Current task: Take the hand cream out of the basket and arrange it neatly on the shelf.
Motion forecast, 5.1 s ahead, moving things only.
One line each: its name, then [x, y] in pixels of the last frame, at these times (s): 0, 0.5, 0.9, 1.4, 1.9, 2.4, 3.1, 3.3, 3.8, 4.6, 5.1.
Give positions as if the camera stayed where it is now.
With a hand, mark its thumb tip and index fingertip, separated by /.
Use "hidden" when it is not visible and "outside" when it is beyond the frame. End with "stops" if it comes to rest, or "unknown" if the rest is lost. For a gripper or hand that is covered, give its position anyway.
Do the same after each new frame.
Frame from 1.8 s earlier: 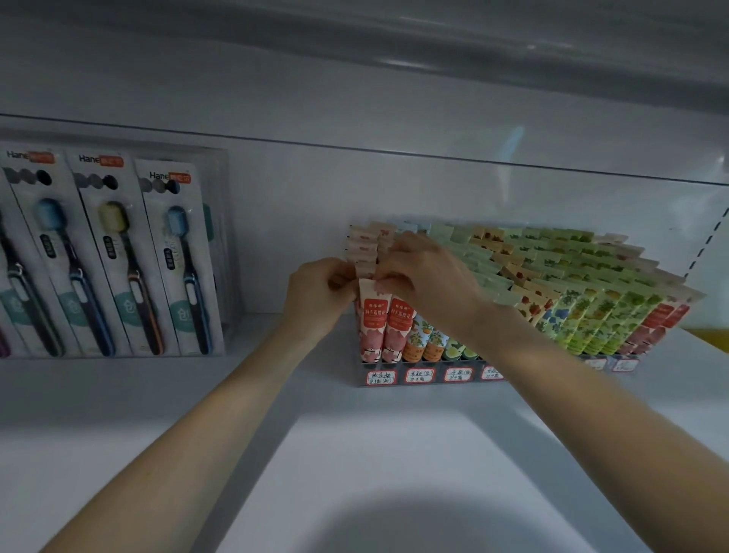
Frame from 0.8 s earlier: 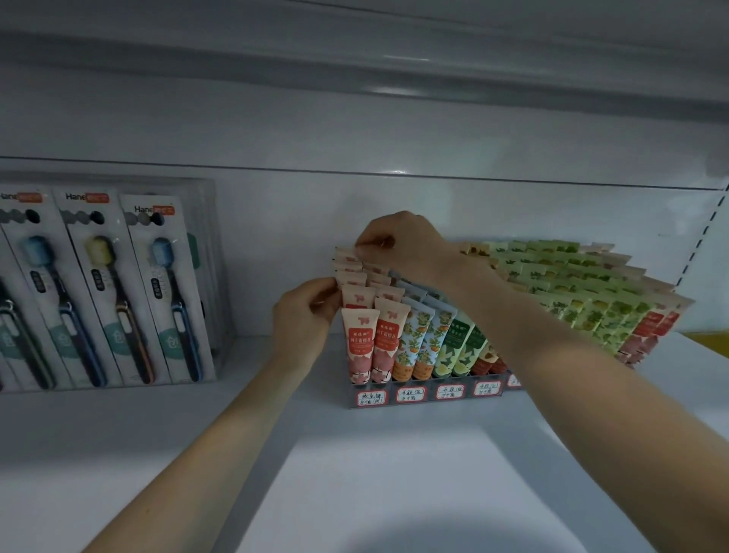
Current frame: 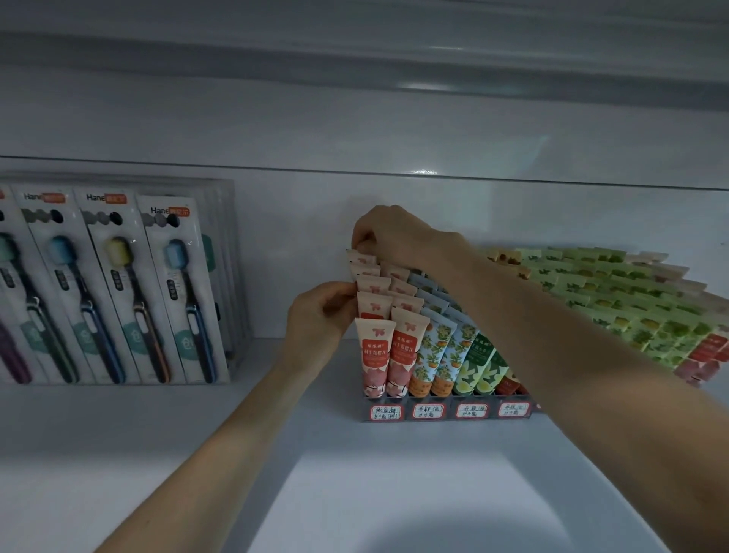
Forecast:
left hand: [356, 297]/[364, 287] [343, 292]/[354, 290] [335, 262]/[346, 261] [402, 259]/[408, 255] [412, 247]/[417, 244] [455, 263]/[457, 253] [451, 259]/[462, 257] [439, 257]/[464, 250] [438, 259]/[462, 249] [473, 273]/[467, 275] [486, 291]/[481, 287]
right hand: [363, 242]/[354, 245] [369, 230]/[364, 234] [448, 221]/[438, 227] [528, 254]/[516, 254] [466, 249]/[462, 252] [494, 243]/[491, 246] [483, 260]/[481, 264] [478, 261]/[473, 262] [477, 258]/[471, 259] [480, 274]/[473, 277] [496, 296]/[489, 297]

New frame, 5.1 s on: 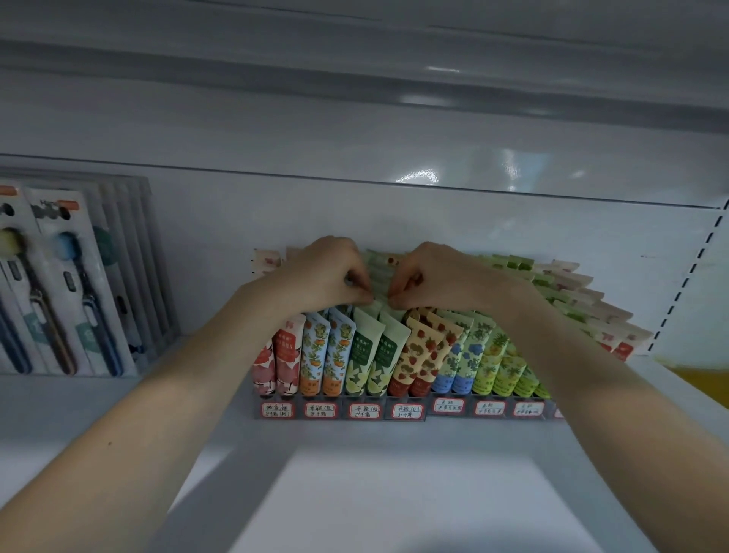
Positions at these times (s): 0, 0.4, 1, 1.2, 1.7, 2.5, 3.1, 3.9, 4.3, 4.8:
left hand: [375, 292]/[375, 288] [377, 287]/[373, 287] [383, 314]/[382, 306] [384, 314]/[384, 307] [418, 330]/[412, 285] [431, 339]/[430, 325] [420, 328]/[406, 312] [421, 324]/[405, 310] [412, 333]/[398, 307] [425, 319]/[401, 306]
right hand: [384, 297]/[381, 299] [382, 291]/[383, 290] [382, 306]/[377, 309] [384, 307]/[382, 309] [416, 271]/[419, 278] [418, 291]/[427, 303] [408, 299]/[416, 298] [417, 313]/[419, 307] [429, 317]/[429, 306] [450, 284]/[447, 280]

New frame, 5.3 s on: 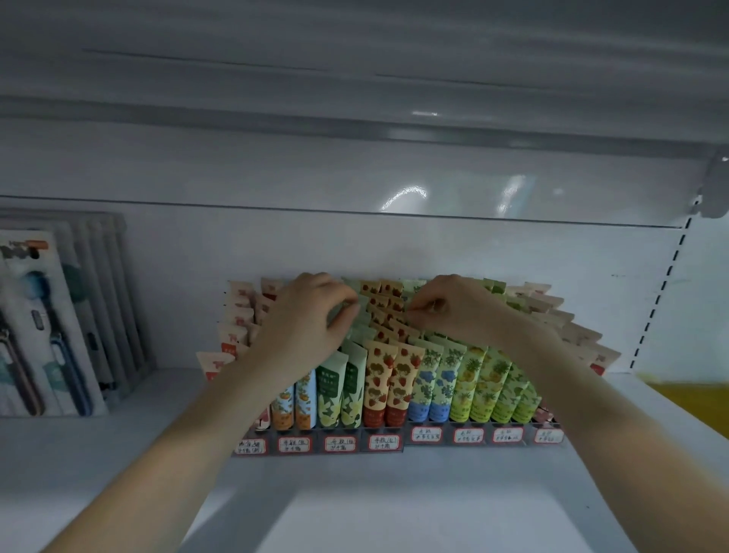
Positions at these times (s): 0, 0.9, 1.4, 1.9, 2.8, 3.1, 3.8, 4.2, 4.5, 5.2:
left hand: [355, 308]/[355, 304] [396, 330]/[399, 329] [455, 330]/[452, 322] [475, 359]/[452, 350] [508, 360]/[503, 331] [526, 356]/[520, 318] [524, 367]/[531, 337] [531, 363]/[525, 332] [538, 372]/[542, 340] [549, 372]/[555, 344]
right hand: [401, 311]/[400, 312] [538, 312]/[531, 314] [574, 305]/[570, 308] [502, 338]/[497, 333] [579, 325]/[564, 315] [591, 334]/[577, 322] [596, 350]/[586, 344] [584, 345]/[569, 341] [580, 346]/[569, 341] [589, 344]/[584, 348]

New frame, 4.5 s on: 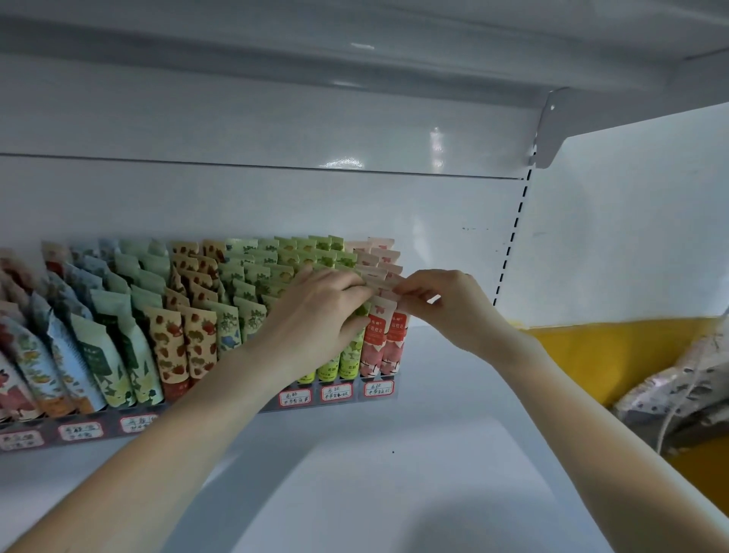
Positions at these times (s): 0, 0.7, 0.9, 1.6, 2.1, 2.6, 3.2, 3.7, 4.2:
left hand: [360, 328]/[364, 295] [369, 327]/[377, 299] [394, 308]/[378, 306] [380, 302]/[371, 299] [300, 270]/[302, 261] [315, 270]/[310, 267] [362, 250]/[362, 263] [363, 268]/[380, 263] [374, 291]/[380, 263]
right hand: [399, 299]/[392, 294] [409, 296]/[407, 300] [409, 296]/[405, 300] [418, 280]/[412, 285] [419, 262]/[411, 267] [412, 231]/[404, 234] [391, 247]/[389, 253] [394, 263]/[394, 267] [409, 268]/[405, 277]

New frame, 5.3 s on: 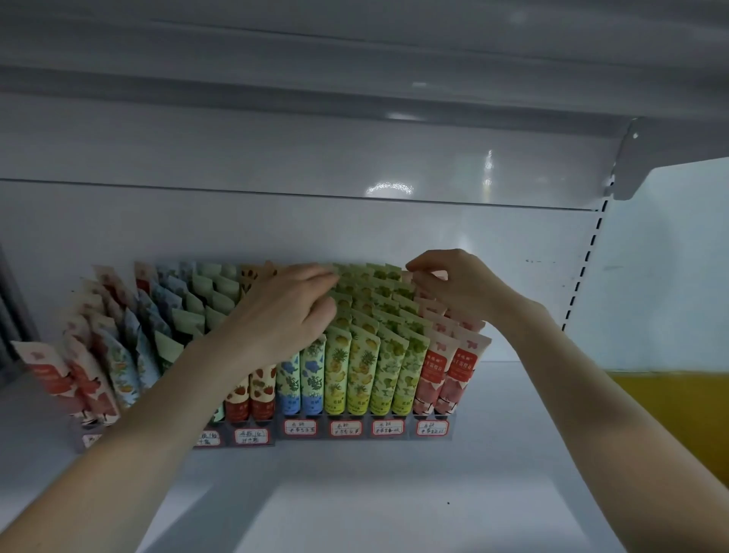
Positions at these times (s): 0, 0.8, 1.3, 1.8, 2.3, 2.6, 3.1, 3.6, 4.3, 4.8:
left hand: [332, 293]/[341, 267] [360, 295]/[367, 275] [359, 293]/[366, 275] [362, 286]/[358, 279] [200, 342]/[203, 335] [39, 400]/[63, 392] outside/[9, 416] [1, 406]/[33, 392] [3, 409]/[33, 393] [14, 416]/[43, 396]
right hand: [416, 269]/[404, 265] [395, 261]/[395, 264] [392, 265]/[388, 267] [398, 240]/[390, 244] [318, 283]/[309, 284] [235, 324]/[238, 325] [158, 353]/[173, 343] [133, 305]/[150, 307] [135, 326]/[142, 327] [93, 321]/[106, 329]

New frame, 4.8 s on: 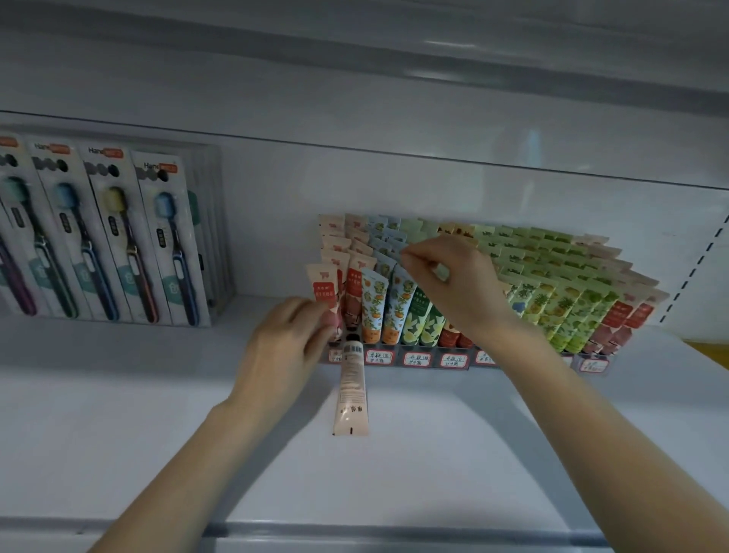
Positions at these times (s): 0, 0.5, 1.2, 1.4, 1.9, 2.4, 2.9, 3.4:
pink and red hand cream tube: [352, 390] [345, 393] [346, 326] [350, 323] [365, 281] [354, 304] stops
left hand: [335, 325]/[331, 315] [318, 305]/[309, 290] [345, 330]/[351, 315] [345, 322]/[358, 315] [308, 286]/[300, 260] [322, 285]/[317, 261] [328, 282]/[326, 259] [332, 286]/[330, 254]
right hand: [402, 256]/[398, 264] [361, 409]/[344, 383] [354, 333]/[354, 333] [348, 330]/[354, 317] [373, 255]/[376, 258] [361, 269]/[365, 259] [356, 254]/[366, 266] [364, 257]/[366, 265]

